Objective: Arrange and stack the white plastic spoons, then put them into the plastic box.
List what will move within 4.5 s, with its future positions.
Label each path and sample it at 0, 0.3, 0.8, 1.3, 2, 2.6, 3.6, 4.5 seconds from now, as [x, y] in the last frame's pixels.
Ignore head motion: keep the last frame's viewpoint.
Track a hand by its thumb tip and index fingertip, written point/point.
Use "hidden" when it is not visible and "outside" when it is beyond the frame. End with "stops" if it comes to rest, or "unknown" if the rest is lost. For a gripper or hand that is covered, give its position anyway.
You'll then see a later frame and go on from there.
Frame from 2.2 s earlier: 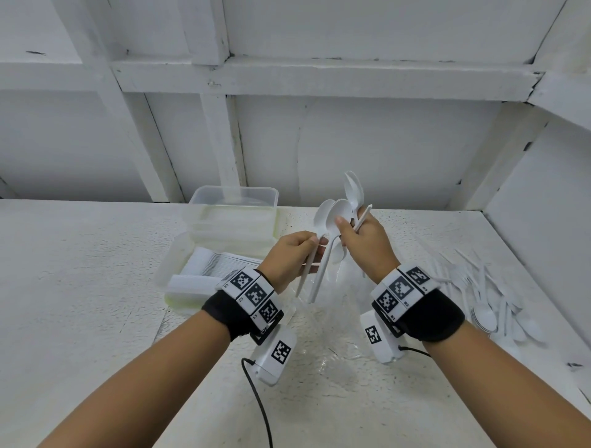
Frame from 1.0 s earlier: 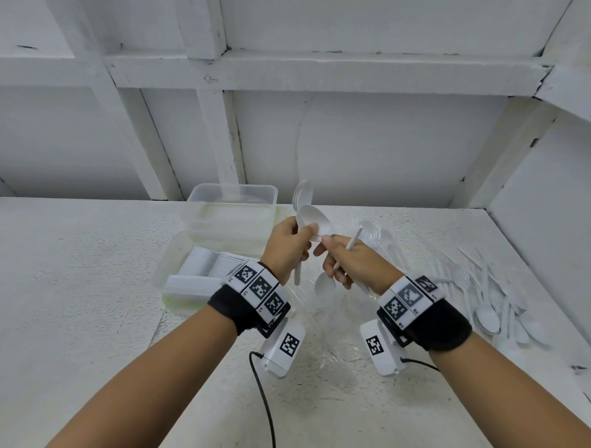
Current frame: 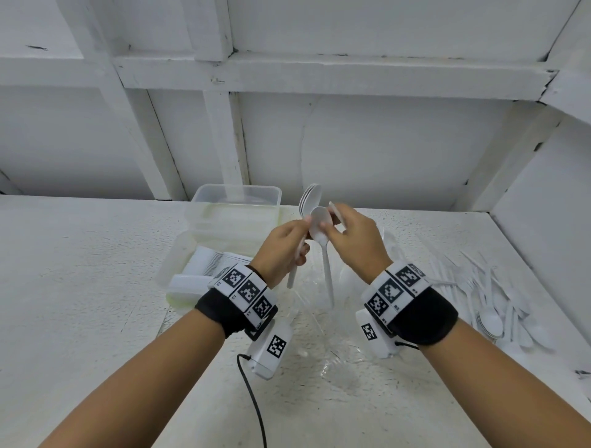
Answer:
stack of white plastic spoons: [303, 226] [309, 235] [312, 246] [298, 246] [292, 239] [292, 257] [237, 253] [215, 272]
few white plastic spoons: [336, 214] [351, 208] [353, 211] [324, 222] hidden hidden hidden hidden
left hand: [311, 217]/[318, 234] [305, 224]/[319, 241] [315, 239]/[329, 248] [298, 235]/[306, 236] [292, 232]/[303, 233] [294, 255]/[314, 260] [239, 258]/[234, 255] [182, 238]/[185, 238]
right hand: [321, 217]/[320, 216] [323, 208]/[325, 204] [330, 205]/[340, 198] [329, 224]/[323, 210] [321, 260]/[289, 241] [302, 222]/[301, 210] [243, 255]/[248, 252] [228, 268]/[227, 270]

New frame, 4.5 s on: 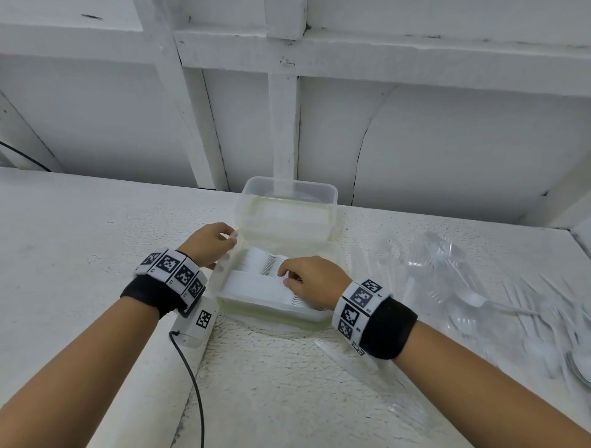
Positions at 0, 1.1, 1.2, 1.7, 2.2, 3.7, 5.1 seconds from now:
stack of white plastic spoons: hidden hidden hidden [478, 269] [470, 225] [429, 244] [416, 255]
bunch of white plastic spoons: hidden hidden hidden hidden hidden [539, 310] [550, 293]
left hand: [235, 237]/[236, 236] [481, 280]/[475, 277] [486, 290]/[474, 279] [474, 261]/[467, 263] [473, 223]/[475, 219] [452, 247]/[453, 246] [440, 216]/[452, 242]
right hand: [285, 275]/[281, 276] [528, 304]/[514, 304] [543, 314]/[529, 314] [553, 356]/[529, 327] [568, 337]/[539, 304] [531, 325]/[542, 302] [541, 299]/[535, 301]

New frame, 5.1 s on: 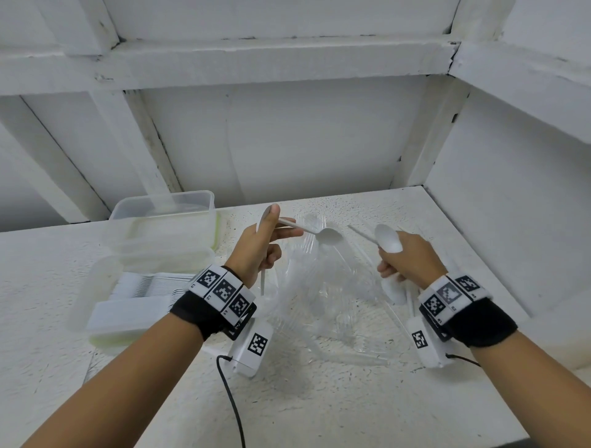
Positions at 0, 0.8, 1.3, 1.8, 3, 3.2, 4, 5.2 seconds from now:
stack of white plastic spoons: [265, 240] [262, 235] [253, 235] [282, 224] [391, 277] [390, 285] [381, 297] [314, 218]
bunch of white plastic spoons: [388, 243] [379, 227] [372, 227] [359, 222] [402, 254] [397, 259] [405, 254] [377, 187]
left hand: [272, 201]/[296, 221] [276, 206]/[287, 208] [268, 207]/[281, 211] [284, 222]/[292, 228] [373, 279]/[371, 279] [374, 282]/[370, 278] [373, 292]/[360, 286] [321, 234]/[316, 235]
right hand: [383, 250]/[379, 252] [359, 215]/[355, 217] [344, 216]/[345, 230] [348, 227]/[360, 237] [406, 271]/[422, 271] [401, 278]/[417, 274] [400, 263]/[410, 268] [357, 185]/[366, 201]

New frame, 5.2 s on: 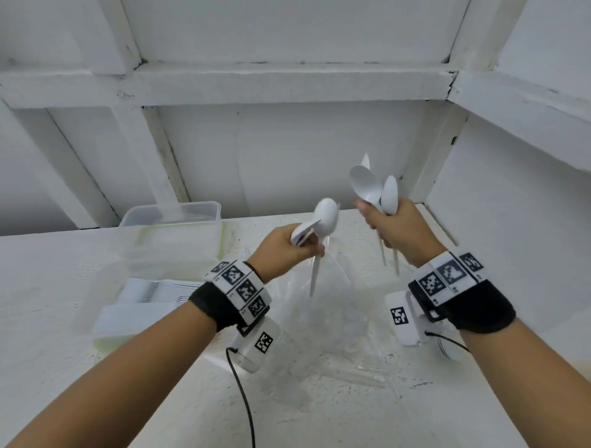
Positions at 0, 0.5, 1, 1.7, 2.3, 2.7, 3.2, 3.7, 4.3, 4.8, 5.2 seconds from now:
stack of white plastic spoons: [317, 231] [254, 246] [247, 264] [239, 283] [240, 269] [235, 271] [234, 273] [228, 258] [224, 259] [226, 263] [228, 266]
bunch of white plastic spoons: [378, 203] [299, 215] [279, 223] [265, 231] [286, 218] [294, 216] [266, 236] [264, 261] [263, 257] [265, 252] [264, 249]
left hand: [323, 247]/[318, 247] [264, 259]/[272, 259] [256, 269]/[259, 271] [245, 230]/[268, 264] [253, 272]/[269, 265] [249, 260]/[259, 257] [252, 261]/[258, 254] [249, 237]/[248, 257] [223, 219]/[246, 244] [231, 235]/[239, 244] [234, 235]/[243, 248]
right hand: [359, 201]/[367, 217] [276, 215]/[282, 221] [262, 230]/[274, 243] [250, 238]/[257, 260] [267, 219]/[280, 239] [275, 220]/[281, 234] [252, 245]/[247, 259] [245, 266]/[241, 287] [242, 256]/[243, 273] [240, 250]/[243, 264] [257, 244]/[248, 257]

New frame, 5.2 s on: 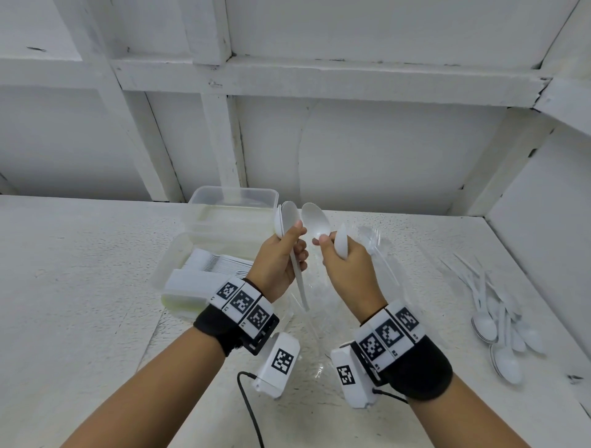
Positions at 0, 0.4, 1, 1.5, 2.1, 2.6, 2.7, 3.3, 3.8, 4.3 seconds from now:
stack of white plastic spoons: [292, 248] [289, 249] [297, 251] [301, 260] [304, 267] [311, 265] [314, 268] [310, 261] [272, 266] [224, 246]
bunch of white plastic spoons: [329, 236] [332, 255] [314, 230] hidden hidden hidden hidden hidden hidden hidden
left hand: [301, 219]/[307, 233] [298, 225]/[302, 237] [311, 217]/[322, 240] [312, 219]/[324, 251] [295, 216]/[331, 270] [308, 237]/[335, 268] [309, 238]/[337, 265] [320, 275]/[313, 274] [275, 272]/[264, 280] [157, 234]/[157, 231]
right hand: [324, 231]/[313, 242] [307, 244]/[303, 271] [312, 231]/[307, 238] [325, 226]/[311, 220] [311, 233]/[302, 229] [321, 225]/[313, 212] [320, 226]/[312, 213] [330, 230]/[328, 228] [283, 270]/[285, 265] [237, 244]/[237, 237]

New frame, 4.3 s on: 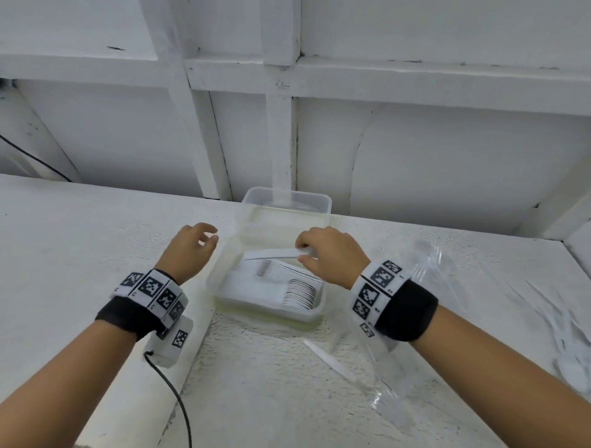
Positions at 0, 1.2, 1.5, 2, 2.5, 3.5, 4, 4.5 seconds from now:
stack of white plastic spoons: [282, 253] [271, 273] hidden hidden hidden hidden hidden hidden
few white plastic spoons: hidden hidden hidden hidden hidden [482, 292] [486, 281] [496, 351]
few white plastic spoons: hidden hidden hidden hidden hidden [544, 306] [567, 268] [491, 305]
left hand: [216, 235]/[215, 231] [221, 250]/[220, 244] [275, 225]/[280, 217] [524, 330]/[523, 328] [535, 380]/[536, 348] [490, 288]/[484, 292] [495, 294]/[502, 272] [486, 349]/[483, 353]
right hand: [296, 252]/[295, 244] [280, 268]/[277, 267] [328, 258]/[320, 255] [576, 333]/[569, 320] [547, 344]/[546, 323] [561, 310]/[549, 295] [566, 263]/[559, 250] [493, 315]/[505, 324]

